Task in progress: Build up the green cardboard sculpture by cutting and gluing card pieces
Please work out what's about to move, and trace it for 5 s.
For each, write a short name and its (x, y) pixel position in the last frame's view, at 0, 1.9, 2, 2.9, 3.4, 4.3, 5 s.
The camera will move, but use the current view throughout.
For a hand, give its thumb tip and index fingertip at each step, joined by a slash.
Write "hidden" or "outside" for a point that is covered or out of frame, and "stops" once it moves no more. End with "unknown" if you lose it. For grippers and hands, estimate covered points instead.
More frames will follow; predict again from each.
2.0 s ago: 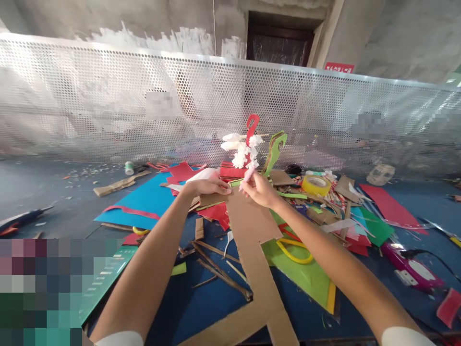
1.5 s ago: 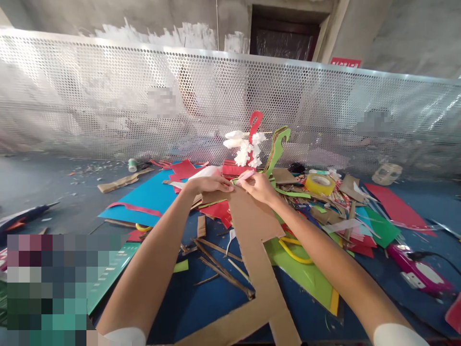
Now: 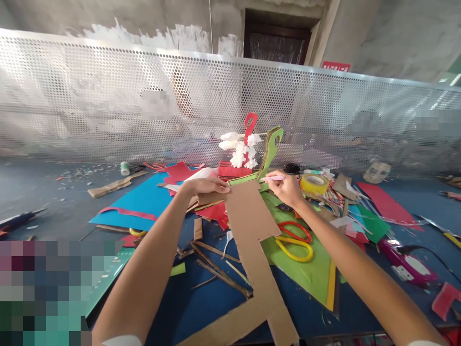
large notched brown cardboard piece: (252, 239) (252, 240) (252, 239) (254, 236) (294, 222) (309, 231) (305, 236)
pink pen: (273, 179) (304, 176) hidden hidden hidden (273, 205) (274, 197)
green cardboard sculpture: (265, 163) (265, 163) (265, 163) (258, 159) (254, 164) (256, 164) (255, 169)
right hand: (267, 179)/(265, 179) (294, 171)/(284, 170) (282, 164)/(278, 165) (250, 156)/(256, 159) (257, 170)/(270, 172) (265, 209)/(272, 211) (270, 191)/(256, 198)

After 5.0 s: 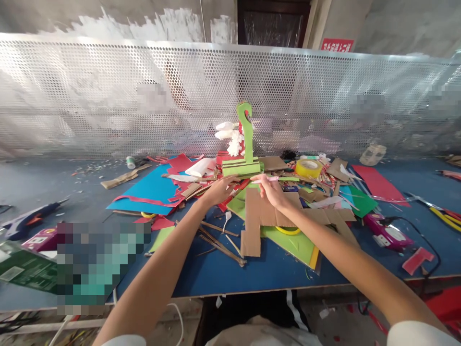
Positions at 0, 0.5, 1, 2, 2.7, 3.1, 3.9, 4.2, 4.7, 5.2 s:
pink pen: (266, 180) (262, 186) (260, 188) (259, 190) (260, 190) (260, 191) (258, 190) (257, 191) (258, 193) (258, 195)
left hand: (234, 186)/(242, 181) (232, 181)/(224, 156) (227, 165)/(223, 164) (245, 193)/(245, 194) (248, 195)/(244, 194) (248, 196)/(244, 194) (246, 190)/(243, 188) stops
right hand: (261, 174)/(250, 182) (255, 181)/(249, 190) (252, 184)/(248, 194) (250, 191)/(252, 194) (250, 193)/(254, 195) (250, 194)/(254, 197) (249, 191)/(251, 193) (249, 192)/(252, 195) (249, 193)/(254, 197) (250, 195)/(254, 200)

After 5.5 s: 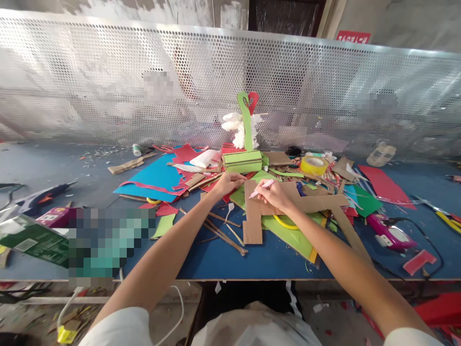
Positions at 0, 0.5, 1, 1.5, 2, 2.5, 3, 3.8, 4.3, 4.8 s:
large notched brown cardboard piece: (295, 200) (291, 196) (290, 196) (291, 196) (289, 193) (288, 194) (288, 195) (288, 194) (279, 189) (271, 143)
pink pen: (262, 188) (262, 186) (260, 190) (260, 192) (259, 191) (259, 192) (258, 196) (258, 197) (281, 172) (298, 166)
left hand: (248, 182)/(247, 181) (248, 181)/(245, 177) (247, 181)/(244, 177) (247, 181)/(244, 177) (246, 177)/(243, 173) (245, 178)/(243, 174) (245, 178)/(243, 175) (246, 178)/(243, 175) (238, 168)/(234, 166) (221, 156)/(215, 154)
right hand: (255, 189)/(258, 193) (254, 186)/(256, 187) (252, 190)/(256, 192) (252, 192)/(257, 195) (252, 191)/(257, 193) (251, 195)/(255, 198) (251, 199)/(255, 201) (251, 202)/(254, 204) (276, 171)/(272, 171) (286, 164)/(288, 167)

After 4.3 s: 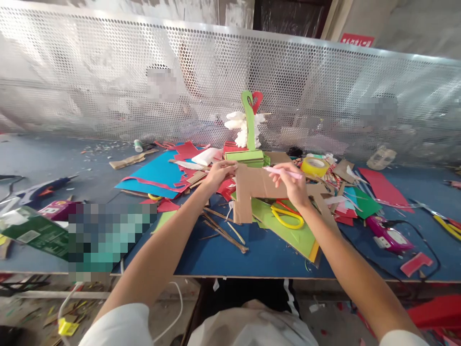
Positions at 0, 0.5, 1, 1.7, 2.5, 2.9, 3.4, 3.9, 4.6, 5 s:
large notched brown cardboard piece: (281, 188) (273, 143) (271, 150) (225, 126) (233, 128) (226, 122) (217, 119) (231, 123) (231, 119) (235, 121)
pink pen: (284, 172) (301, 166) (287, 172) hidden hidden hidden hidden hidden hidden hidden
scissors with yellow and red handles: (277, 210) (277, 210) (277, 210) (277, 210) (286, 207) (292, 200) (298, 186) (300, 185) (301, 184) (303, 183)
left hand: (240, 167)/(237, 164) (224, 155)/(218, 152) (238, 163)/(232, 159) (222, 153)/(221, 151) (229, 158)/(228, 156) (226, 156)/(224, 153) (226, 154)/(224, 154) (233, 158)/(232, 157) (234, 158)/(233, 157) (237, 159)/(236, 159)
right hand: (279, 171)/(275, 171) (289, 165)/(290, 167) (274, 179)/(282, 177) (267, 176)/(266, 179) (280, 215)/(274, 204) (283, 209)/(279, 200) (273, 191)/(271, 184) unknown

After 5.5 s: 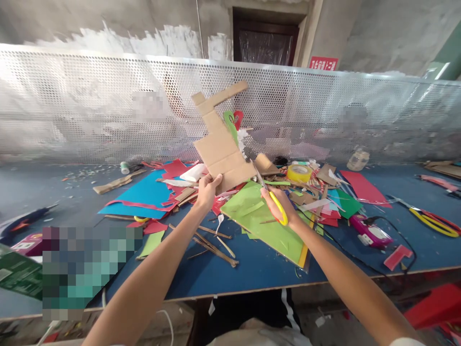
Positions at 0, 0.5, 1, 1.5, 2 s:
large notched brown cardboard piece: (220, 140) (247, 155) (228, 164) (184, 166) (175, 173)
scissors with yellow and red handles: (269, 193) (273, 188) (273, 187) (260, 194) (254, 200)
left hand: (226, 175)/(226, 175) (226, 179)/(223, 176) (232, 206)/(234, 199) (230, 173)/(232, 177) (222, 167)/(224, 168)
right hand: (261, 187)/(265, 199) (261, 190)/(266, 192) (262, 192)/(264, 186) (256, 194)/(250, 198) (250, 201)/(248, 208)

